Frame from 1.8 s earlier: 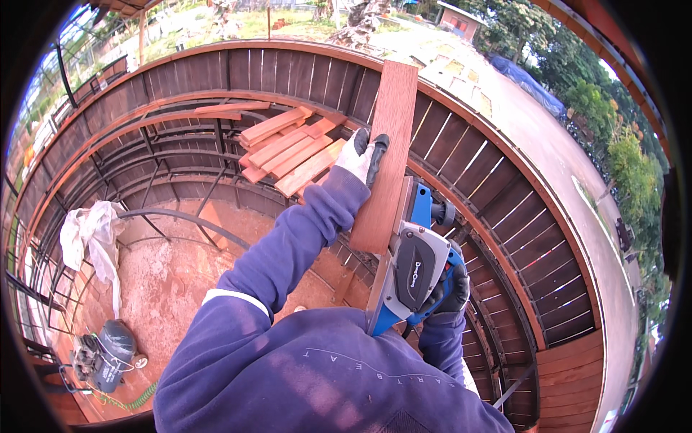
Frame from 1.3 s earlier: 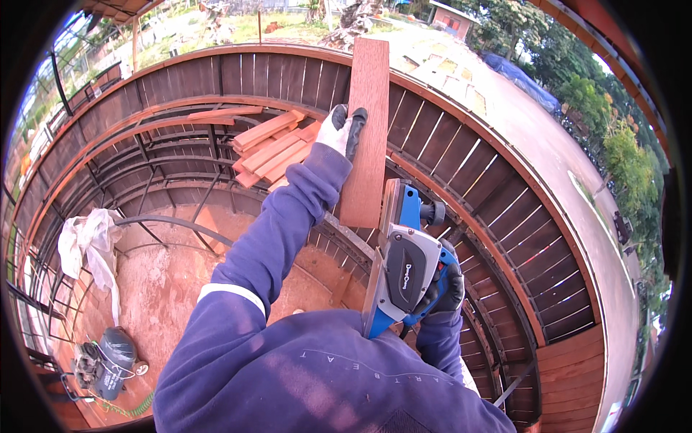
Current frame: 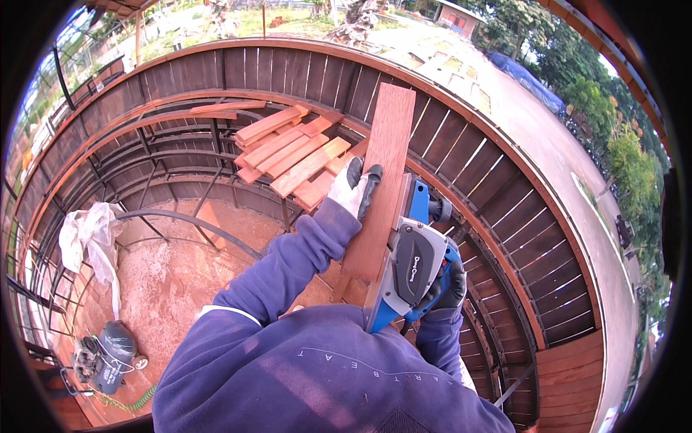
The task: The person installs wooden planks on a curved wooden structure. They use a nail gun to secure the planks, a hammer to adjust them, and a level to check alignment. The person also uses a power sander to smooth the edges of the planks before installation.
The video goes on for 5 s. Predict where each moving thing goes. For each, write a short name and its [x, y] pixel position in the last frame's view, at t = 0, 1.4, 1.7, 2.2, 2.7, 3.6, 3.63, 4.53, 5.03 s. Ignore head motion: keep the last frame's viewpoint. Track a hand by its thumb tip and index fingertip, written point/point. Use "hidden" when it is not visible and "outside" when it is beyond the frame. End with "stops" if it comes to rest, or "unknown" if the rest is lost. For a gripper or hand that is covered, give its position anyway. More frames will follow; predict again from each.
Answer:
reddish wooden plank: [384, 179] [381, 218] [309, 206] [281, 207] [288, 195] [205, 223] [206, 223] [224, 205] [461, 248]
blue electric planer: [412, 258] [463, 204] [436, 220] [396, 227] [388, 229] [334, 186] [334, 183] [310, 153] [310, 153]
left hand: [376, 169]/[374, 172] [371, 218]/[372, 219] [304, 185]/[325, 187] [284, 210]/[308, 208] [294, 183]/[317, 177] [198, 211]/[213, 205] [198, 210]/[214, 205] [215, 196]/[229, 190] [442, 241]/[454, 255]
right hand: [459, 261]/[446, 239] [505, 225]/[497, 200] [473, 222]/[481, 200] [434, 224]/[443, 203] [420, 224]/[428, 205] [354, 159]/[363, 151] [352, 153]/[362, 147] [329, 169]/[342, 158] [453, 338]/[463, 318]

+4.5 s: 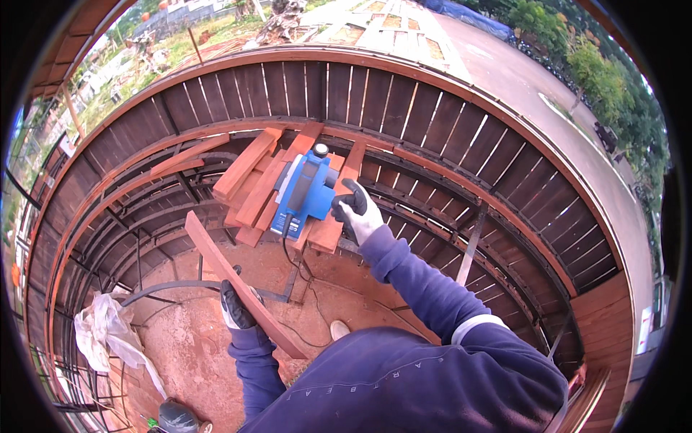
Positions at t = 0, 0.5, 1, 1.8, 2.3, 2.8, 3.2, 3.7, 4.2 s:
reddish wooden plank: [238, 288] [584, 293] [597, 337] [596, 274] stops
left hand: [224, 284]/[235, 268] [489, 259]/[498, 263] [563, 323]/[563, 317] [574, 265]/[578, 261] [566, 274]/[568, 267] stops
right hand: [338, 206]/[345, 185] [509, 331]/[514, 311] [568, 357]/[579, 352] [532, 369]/[533, 368] stops

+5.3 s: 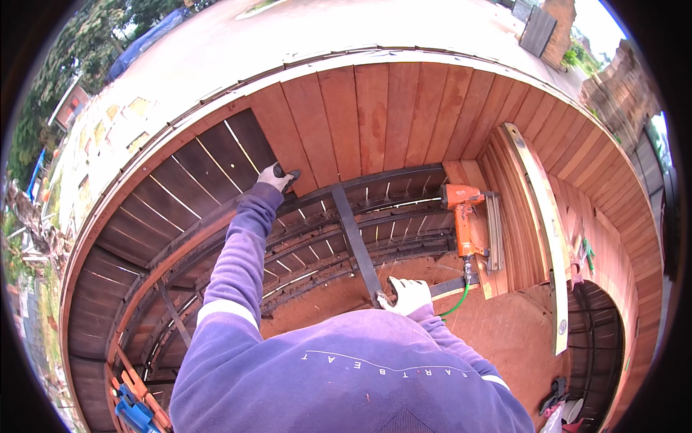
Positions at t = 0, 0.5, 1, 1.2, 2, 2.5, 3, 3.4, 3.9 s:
yellow spirit level: [552, 224] [552, 224] [552, 224] [552, 224] [547, 205] [593, 176] [222, 145] [140, 214] [175, 178]
left hand: [291, 176]/[289, 165] [292, 176]/[287, 163] [268, 185]/[261, 176] [286, 219]/[282, 210] [317, 283]/[318, 278] [278, 256]/[281, 247] [257, 209]/[254, 177] [193, 243]/[189, 230] [208, 203]/[206, 193]
right hand: [381, 297]/[393, 279] [379, 298]/[392, 277] [377, 295]/[387, 275] [434, 279]/[446, 257] [551, 294]/[573, 270] [528, 294]/[556, 277] [307, 277]/[315, 231] [309, 131]/[301, 109] [269, 90]/[271, 80]

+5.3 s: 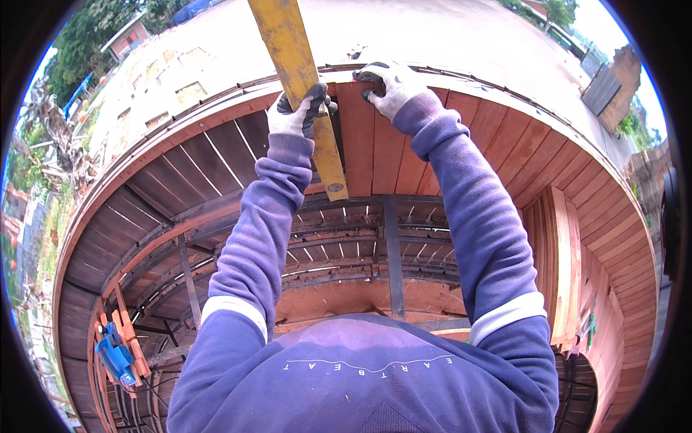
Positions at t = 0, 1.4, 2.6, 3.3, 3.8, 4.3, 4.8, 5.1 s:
yellow spirit level: [301, 81] [321, 81] [324, 73] [322, 73] [323, 74] [324, 74] [320, 76] [319, 80]
left hand: [312, 92]/[314, 85] [346, 127]/[337, 118] [350, 137]/[340, 126] stops
right hand: [366, 92]/[361, 74] [369, 94]/[363, 75] [369, 100]/[364, 76] [369, 100]/[363, 74] [368, 100]/[363, 76] [369, 99]/[364, 74] [384, 81]/[373, 65] [373, 90]/[362, 72]

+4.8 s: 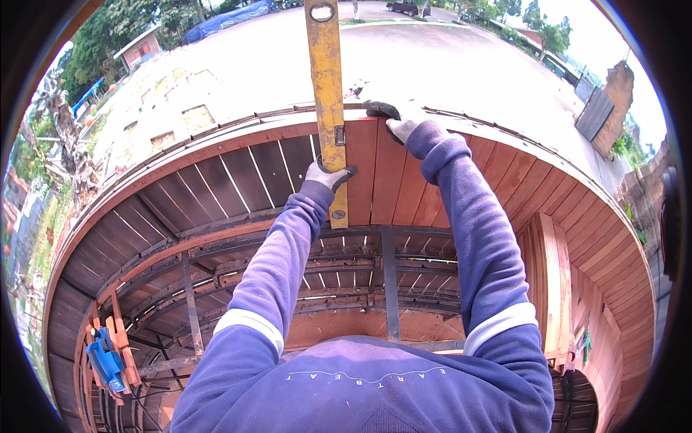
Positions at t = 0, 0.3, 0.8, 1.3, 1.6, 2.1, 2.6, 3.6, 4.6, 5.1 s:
reddish wooden plank: [361, 174] [359, 175] [359, 173] [359, 175] [360, 175] [361, 174] [361, 175] [363, 174] [275, 284] [248, 304]
yellow spirit level: [330, 111] [328, 116] [326, 108] [326, 109] [329, 109] [330, 109] [330, 110] [318, 118] [141, 335] [164, 342]
left hand: [353, 169]/[343, 159] [351, 169]/[342, 160] [351, 169]/[341, 159] [352, 170]/[344, 159] [351, 169]/[343, 160] [352, 170]/[344, 160] [352, 169]/[344, 159] [342, 174]/[329, 164] [178, 356]/[164, 351] [189, 367]/[178, 360]
right hand: [387, 119]/[378, 105] [378, 127]/[368, 111] [391, 118]/[377, 106] [386, 115]/[369, 105] [385, 117]/[372, 110] [386, 121]/[371, 114] [384, 124]/[368, 109] [371, 144]/[367, 120] [320, 288]/[317, 290] [270, 329]/[270, 327]

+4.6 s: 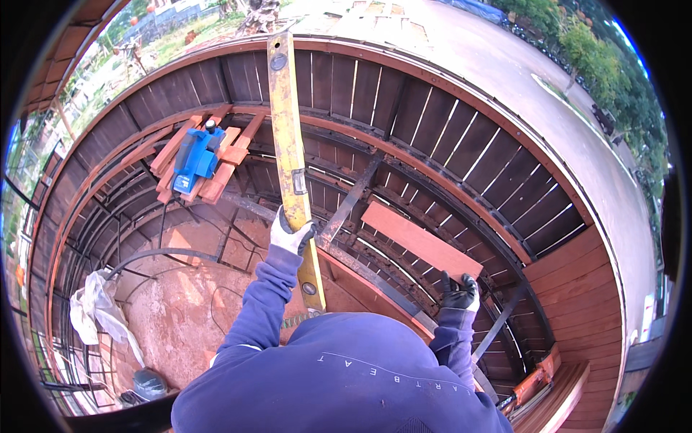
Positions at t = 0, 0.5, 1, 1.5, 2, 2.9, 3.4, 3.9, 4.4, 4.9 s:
reddish wooden plank: [422, 242] [382, 235] [363, 236] [350, 211] stops
yellow spirit level: [292, 173] [285, 195] [248, 206] [322, 189] [317, 222] outside outside outside [556, 426] [603, 373]
reddish wooden plank: [173, 146] [173, 146] [173, 146] [173, 146] [189, 137] [176, 128] [518, 182] [541, 230] [539, 229] [559, 240]
left hand: [312, 223]/[299, 206] [289, 236]/[280, 220] [262, 251]/[250, 238] [273, 250]/[282, 218] [181, 155]/[169, 149] [224, 144]/[219, 122] [514, 232]/[515, 212] [528, 252]/[534, 240] [526, 253]/[531, 244] [529, 241]/[529, 235]
right hand: [471, 281]/[470, 280] [403, 274]/[401, 271] [368, 287]/[360, 301] [284, 211]/[293, 189] [297, 219]/[315, 204] [457, 421]/[482, 410] outside outside [529, 408]/[533, 405] [597, 364]/[601, 351]

